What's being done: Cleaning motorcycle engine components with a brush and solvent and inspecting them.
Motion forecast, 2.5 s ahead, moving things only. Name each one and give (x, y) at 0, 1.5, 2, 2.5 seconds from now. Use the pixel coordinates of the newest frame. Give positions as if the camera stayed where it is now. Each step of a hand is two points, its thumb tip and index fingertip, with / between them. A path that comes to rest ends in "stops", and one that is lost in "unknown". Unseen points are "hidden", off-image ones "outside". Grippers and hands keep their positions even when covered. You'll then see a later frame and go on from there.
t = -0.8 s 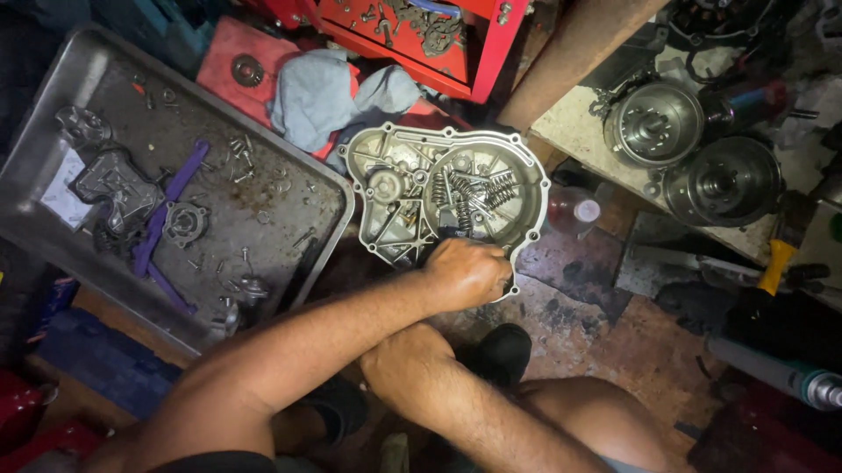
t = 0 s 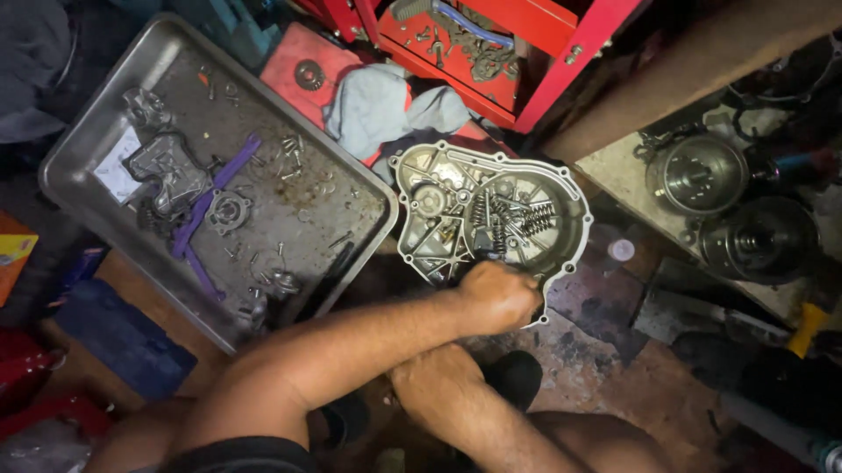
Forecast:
left hand: (521, 310)/(518, 313) (414, 158)/(422, 143) (434, 158)/(432, 164) (425, 155)/(435, 153)
right hand: (392, 386)/(393, 355) (389, 374)/(385, 335) (392, 375)/(390, 339) (392, 369)/(390, 341)

